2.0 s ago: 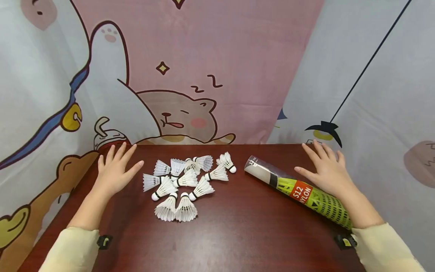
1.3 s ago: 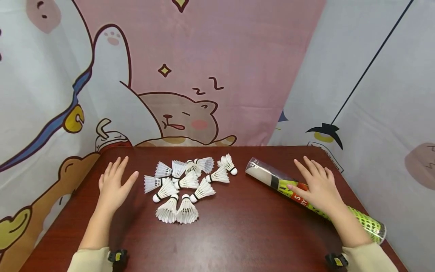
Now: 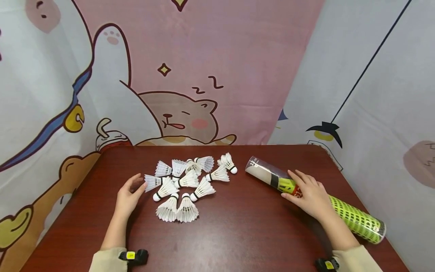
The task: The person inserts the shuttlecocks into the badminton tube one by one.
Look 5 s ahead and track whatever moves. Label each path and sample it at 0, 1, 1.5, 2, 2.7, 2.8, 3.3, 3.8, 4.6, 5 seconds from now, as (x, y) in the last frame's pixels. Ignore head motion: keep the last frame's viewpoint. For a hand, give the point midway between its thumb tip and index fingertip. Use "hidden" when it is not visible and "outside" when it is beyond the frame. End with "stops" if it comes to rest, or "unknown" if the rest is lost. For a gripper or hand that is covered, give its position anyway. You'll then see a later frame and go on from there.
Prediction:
green and clear badminton tube: (309, 196) (310, 197) (309, 195) (305, 194) (301, 194) (301, 194) (298, 194) (296, 193) stops
bluish-white shuttlecock: (154, 182) (154, 182) (153, 183) (154, 183) (156, 177) (158, 176) (169, 170) (185, 166) (210, 166) (220, 169)
left hand: (147, 179) (150, 184) (150, 185) (150, 184) (152, 180) (154, 179) (164, 174) (179, 172) (204, 170) (214, 171)
right hand: (290, 183) (292, 185) (291, 184) (288, 184) (286, 187) (286, 187) (285, 188) (285, 190) (283, 192) (281, 193)

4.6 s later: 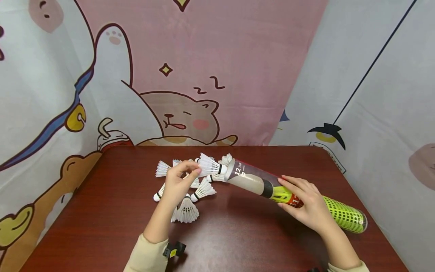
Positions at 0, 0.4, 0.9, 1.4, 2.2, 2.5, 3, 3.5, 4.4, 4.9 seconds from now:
bluish-white shuttlecock: (211, 166) (220, 169) (227, 170) (229, 174) (231, 178) hidden hidden hidden hidden hidden
left hand: (204, 170) (214, 171) (224, 174) (229, 177) (231, 181) (226, 179) (194, 165) (164, 160) (160, 171) (162, 173)

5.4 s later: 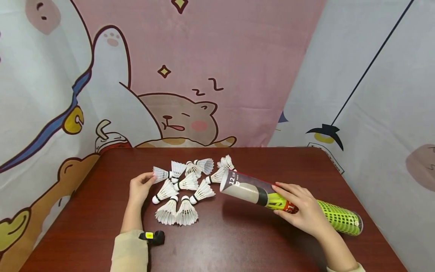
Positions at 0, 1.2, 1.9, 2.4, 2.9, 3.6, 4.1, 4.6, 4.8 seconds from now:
bluish-white shuttlecock: (162, 175) (167, 161) (188, 164) (205, 172) (221, 179) (227, 185) hidden hidden hidden
left hand: (159, 176) (162, 164) (181, 168) (199, 176) (217, 183) (227, 188) (229, 192) (225, 188) (216, 183)

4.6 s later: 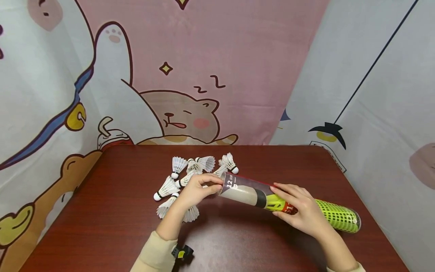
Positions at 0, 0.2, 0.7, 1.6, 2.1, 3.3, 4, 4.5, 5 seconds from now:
white feather shuttlecock: (166, 190) (166, 190) (166, 190) (166, 190) (163, 191) (158, 186) (172, 171) (186, 168) (204, 172)
left hand: (226, 186) (218, 180) (192, 171) (178, 177) (174, 181) (158, 179) (170, 169) (182, 166) (199, 171)

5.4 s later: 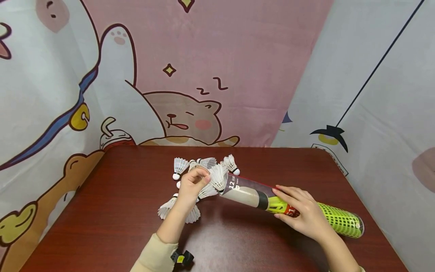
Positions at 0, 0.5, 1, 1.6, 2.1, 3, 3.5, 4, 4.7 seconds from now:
white feather shuttlecock: (219, 178) (223, 181) (229, 187) hidden hidden hidden hidden hidden hidden
left hand: (215, 178) (226, 187) (230, 192) (229, 196) (215, 184) (174, 196) (171, 206) (168, 206) (163, 201)

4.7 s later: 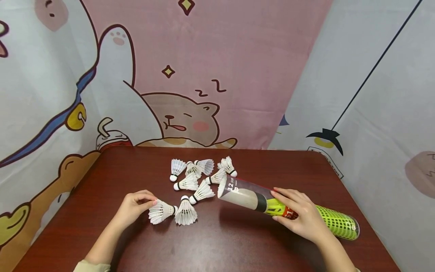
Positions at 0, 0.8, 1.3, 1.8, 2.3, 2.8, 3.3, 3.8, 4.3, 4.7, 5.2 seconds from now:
white feather shuttlecock: (162, 212) (169, 198) (182, 191) (197, 189) (209, 189) (217, 191) (218, 194) (222, 197) hidden hidden hidden
left hand: (161, 203) (165, 190) (177, 181) (190, 178) (205, 179) (217, 183) (223, 186) (226, 190) (226, 188) (217, 185) (197, 196)

